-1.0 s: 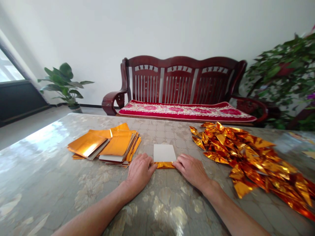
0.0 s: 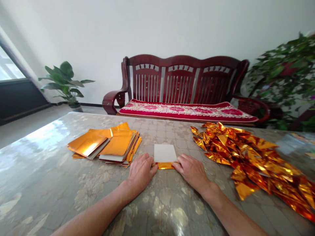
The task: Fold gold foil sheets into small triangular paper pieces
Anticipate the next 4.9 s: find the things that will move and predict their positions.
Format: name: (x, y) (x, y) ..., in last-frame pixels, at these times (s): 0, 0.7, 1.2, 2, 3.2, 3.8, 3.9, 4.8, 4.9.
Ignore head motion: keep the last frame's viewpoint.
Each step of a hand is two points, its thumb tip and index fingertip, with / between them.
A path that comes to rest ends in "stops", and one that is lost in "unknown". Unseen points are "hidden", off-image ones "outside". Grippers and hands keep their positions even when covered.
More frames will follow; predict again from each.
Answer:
gold foil sheet with white back: (165, 157) (165, 156) (165, 156) (158, 157) (165, 159) stops
left hand: (155, 164)/(152, 169) (159, 169)/(168, 164) (161, 177)/(170, 169) (161, 181)/(164, 179) (161, 167)/(164, 168) (163, 169)/(162, 172) (161, 168)/(161, 172) (158, 161)/(153, 167) (158, 161)/(152, 167)
right hand: (175, 161)/(180, 167) (174, 161)/(178, 162) (174, 170)/(170, 171) (176, 161)/(178, 160) (176, 168)/(171, 166) (173, 170)/(170, 170) (174, 169)/(171, 168) (175, 160)/(173, 160) (175, 160)/(173, 160)

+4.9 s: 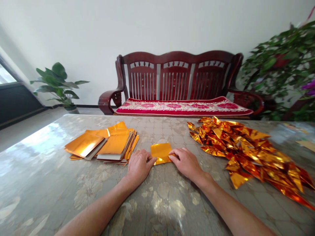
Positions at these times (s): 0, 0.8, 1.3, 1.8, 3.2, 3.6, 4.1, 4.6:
gold foil sheet with white back: (161, 154) (161, 154) (161, 154) (160, 154) (162, 154) (159, 163) (164, 157) (163, 157)
left hand: (155, 158)/(150, 164) (155, 159)/(149, 164) (154, 159)/(154, 157) (157, 172)/(164, 163) (164, 174)/(170, 166) (158, 163)/(163, 156) (157, 163)/(160, 161) (159, 164)/(159, 167)
right hand: (172, 155)/(170, 156) (171, 157)/(169, 157) (171, 158)/(169, 158) (169, 161)/(166, 158) (176, 155)/(175, 152) (168, 166)/(166, 156) (172, 161)/(169, 162) (170, 165)/(168, 165)

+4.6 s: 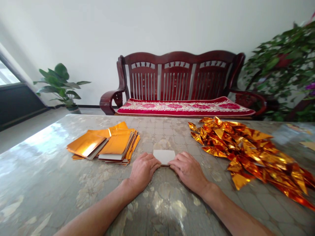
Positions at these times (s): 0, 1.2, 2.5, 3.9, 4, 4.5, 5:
gold foil sheet with white back: (164, 157) (163, 158) (162, 157) (166, 175) (167, 175) (167, 164) (168, 165)
left hand: (160, 164)/(160, 167) (156, 158)/(154, 157) (158, 171)/(163, 166) (164, 182)/(169, 154) (163, 183)/(169, 154) (161, 170)/(163, 168) (159, 169)/(166, 164)

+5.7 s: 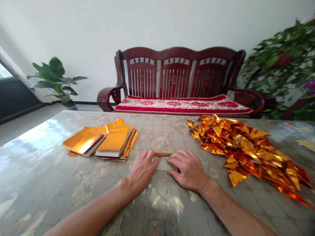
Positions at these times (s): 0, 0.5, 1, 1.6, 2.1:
left hand: (154, 164)/(159, 161) (161, 171)/(160, 163) (159, 162)/(159, 162) (156, 157)/(154, 160) (154, 156)/(152, 159)
right hand: (168, 171)/(169, 163) (169, 165)/(170, 164) (170, 163)/(172, 161) (171, 155)/(174, 159) (171, 155)/(174, 159)

